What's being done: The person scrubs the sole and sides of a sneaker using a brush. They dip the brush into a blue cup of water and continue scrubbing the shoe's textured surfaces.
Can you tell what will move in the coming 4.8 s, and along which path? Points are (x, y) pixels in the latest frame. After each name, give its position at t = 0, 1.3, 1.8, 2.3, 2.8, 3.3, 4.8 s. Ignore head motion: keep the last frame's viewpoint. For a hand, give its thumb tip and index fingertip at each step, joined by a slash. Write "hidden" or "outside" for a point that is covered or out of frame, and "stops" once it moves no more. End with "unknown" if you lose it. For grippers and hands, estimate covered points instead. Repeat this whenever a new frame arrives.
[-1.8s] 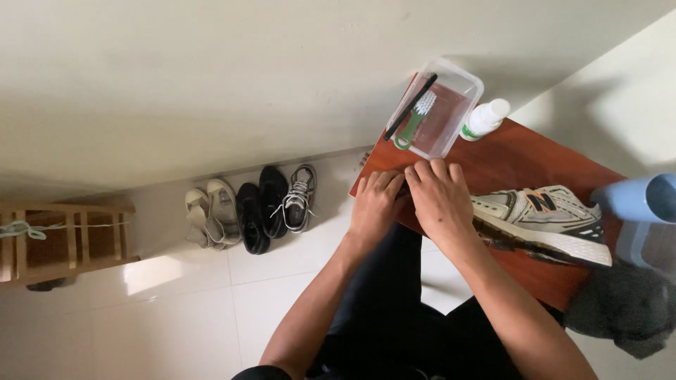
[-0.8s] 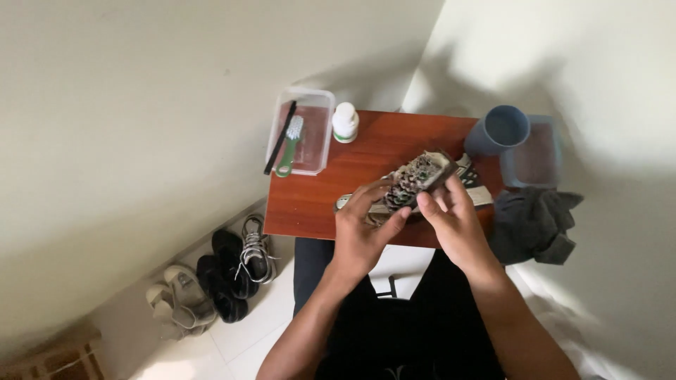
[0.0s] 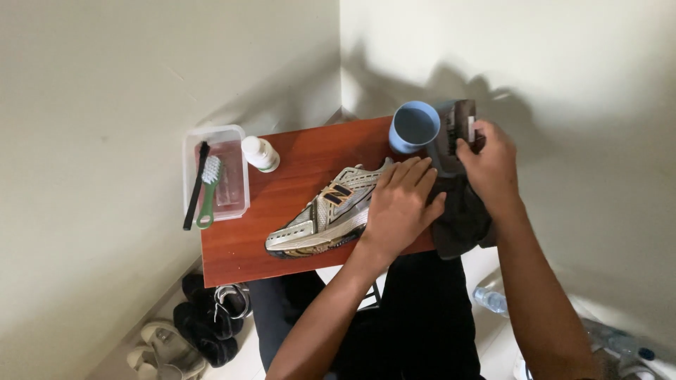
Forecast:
brown wooden scrub brush: (462, 127) (451, 174) (391, 221) (373, 209) (326, 228) (330, 220) (339, 224)
white and black New Balance sneaker: (336, 214) (346, 214) (351, 204) (346, 209) (355, 204) (356, 200) (362, 198)
left hand: (445, 193)/(437, 170) (386, 223)/(376, 200) (321, 244)/(305, 214) (293, 230)/(286, 216) (341, 265)/(294, 218) (336, 264)/(296, 216) (337, 263)/(300, 206)
right hand: (459, 138)/(475, 126) (448, 194)/(447, 147) (408, 233)/(392, 197) (384, 223)/(393, 190) (331, 243)/(328, 217) (339, 234)/(330, 208) (350, 239)/(323, 223)

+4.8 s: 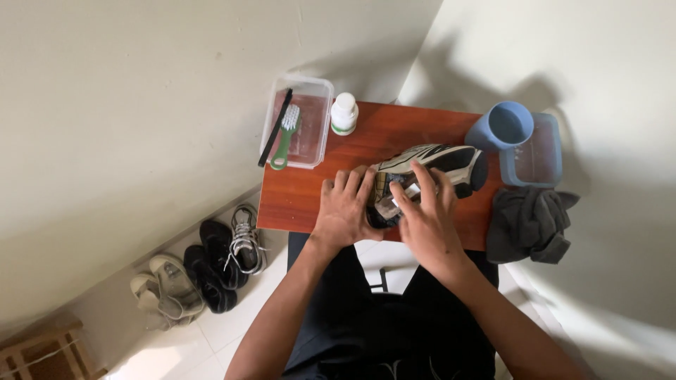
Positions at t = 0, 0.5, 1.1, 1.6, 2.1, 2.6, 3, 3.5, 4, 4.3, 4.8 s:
brown wooden scrub brush: (408, 194) (414, 212) (410, 219) (406, 220) (403, 212) (402, 205) (412, 205) (415, 199) (432, 191) (404, 196) (401, 208)
left hand: (388, 233)/(372, 168) (386, 236)/(373, 170) (393, 234)/(379, 173) (384, 231)/(381, 180) (380, 233)/(381, 181) (381, 236)/(380, 186) (383, 230)/(380, 180) (388, 232)/(379, 180) (390, 226)/(375, 179) stops
right hand: (412, 212)/(395, 188) (407, 236)/(391, 200) (420, 244)/(384, 222) (421, 244)/(380, 223) (404, 247)/(385, 210) (402, 238)/(375, 199) (413, 227)/(388, 192) (392, 215)/(413, 179) (398, 196)/(444, 171) (387, 220)/(393, 178) (406, 228)/(371, 204)

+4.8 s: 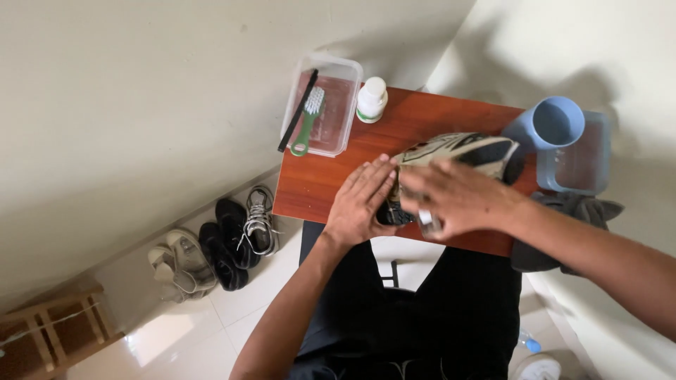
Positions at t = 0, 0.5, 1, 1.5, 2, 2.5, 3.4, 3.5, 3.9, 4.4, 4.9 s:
brown wooden scrub brush: (424, 206) (414, 211) (412, 195) (423, 182) (496, 185) (539, 217) (513, 217) (514, 217) (511, 219) (502, 209) (508, 168)
white and black New Balance sneaker: (448, 172) (447, 172) (448, 170) (446, 176) (443, 171) (429, 178) (421, 163) (421, 161) (425, 168) (437, 168) (437, 168)
left hand: (398, 223)/(396, 171) (398, 223)/(392, 175) (404, 223)/(395, 172) (404, 228)/(393, 172) (445, 214)/(424, 168) (399, 216)/(431, 177) (412, 212)/(420, 164) (407, 214)/(419, 169) (418, 219)/(432, 189) (477, 225)/(473, 180) (495, 189)/(482, 161)
right hand: (427, 227)/(393, 201) (420, 233)/(382, 207) (406, 220)/(392, 176) (406, 207)/(413, 164) (562, 185)/(488, 168) (604, 228)/(530, 204) (574, 227)/(508, 201) (576, 230)/(509, 203) (572, 230)/(505, 204) (553, 207)/(495, 187) (560, 122)/(546, 117)

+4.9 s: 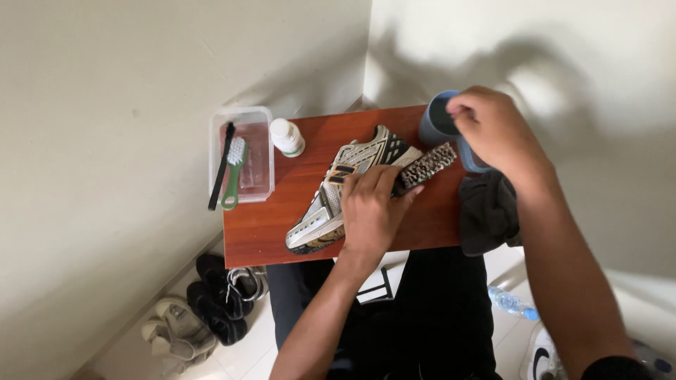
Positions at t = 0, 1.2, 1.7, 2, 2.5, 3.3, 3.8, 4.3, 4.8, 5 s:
brown wooden scrub brush: (425, 169) (432, 155) (428, 158) (442, 162) (455, 192) (412, 190) (377, 184) (390, 192) (405, 216) (415, 195)
white and black New Balance sneaker: (349, 190) (349, 190) (349, 190) (349, 190) (349, 190) (342, 191) (343, 183) (348, 177) (358, 196) (367, 193)
left hand: (420, 192)/(399, 168) (430, 173)/(407, 167) (429, 176)/(404, 167) (453, 173)/(426, 164) (461, 222)/(428, 206) (330, 230)/(310, 215) (324, 220)/(316, 208) (363, 234)/(325, 214) (388, 257)/(341, 230) (410, 256)/(358, 218)
right hand: (459, 114)/(447, 112) (471, 109)/(456, 108) (448, 109)/(439, 120) (471, 127)/(451, 131) (460, 192)/(456, 159) (415, 196)/(422, 168) (374, 198)/(366, 173) (384, 206)/(386, 176) (401, 210)/(397, 171) (415, 186)/(389, 166)

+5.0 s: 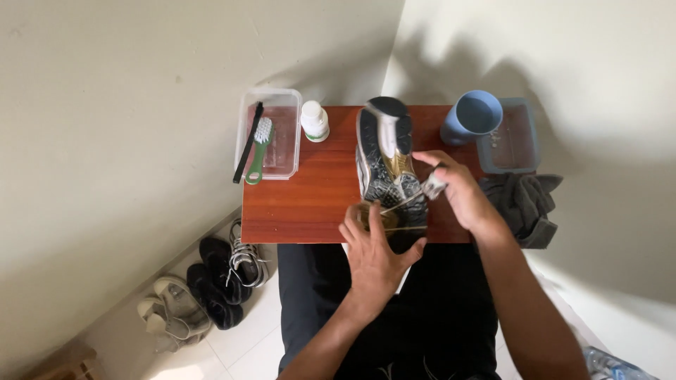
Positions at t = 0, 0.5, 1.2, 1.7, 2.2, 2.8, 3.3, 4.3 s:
brown wooden scrub brush: (434, 184) (429, 155) (441, 168) (420, 207) (412, 187) (400, 195) (404, 209) (391, 174)
white and black New Balance sneaker: (390, 175) (407, 197) (417, 191) (387, 194) (381, 199) (377, 193) stops
left hand: (423, 243)/(376, 201) (442, 250)/(417, 203) (384, 200)/(408, 144) (356, 222)/(366, 169) (360, 223)/(364, 172) (370, 222)/(364, 178) (376, 214)/(352, 182) (375, 222)/(358, 190)
right hand: (435, 174)/(411, 154) (420, 153)/(414, 161) (440, 172)/(424, 154) (402, 226)/(418, 188) (416, 203)/(416, 168) (405, 207)/(402, 176) (404, 223)/(404, 191) (388, 181)/(395, 152)

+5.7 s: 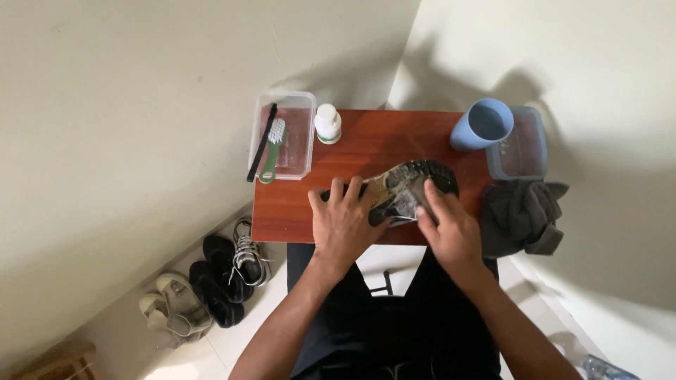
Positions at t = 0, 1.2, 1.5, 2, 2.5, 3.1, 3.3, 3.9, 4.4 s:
brown wooden scrub brush: (423, 201) (427, 193) (424, 190) (432, 200) (435, 198) (410, 205) (425, 192) (403, 212) (409, 209)
right hand: (417, 210)/(424, 181) (422, 205)/(425, 176) (421, 201)/(425, 171) (426, 210)/(432, 180) (429, 209)/(438, 181) (404, 218)/(409, 188) (423, 204)/(427, 173) (399, 221)/(398, 191) (404, 220)/(406, 189)

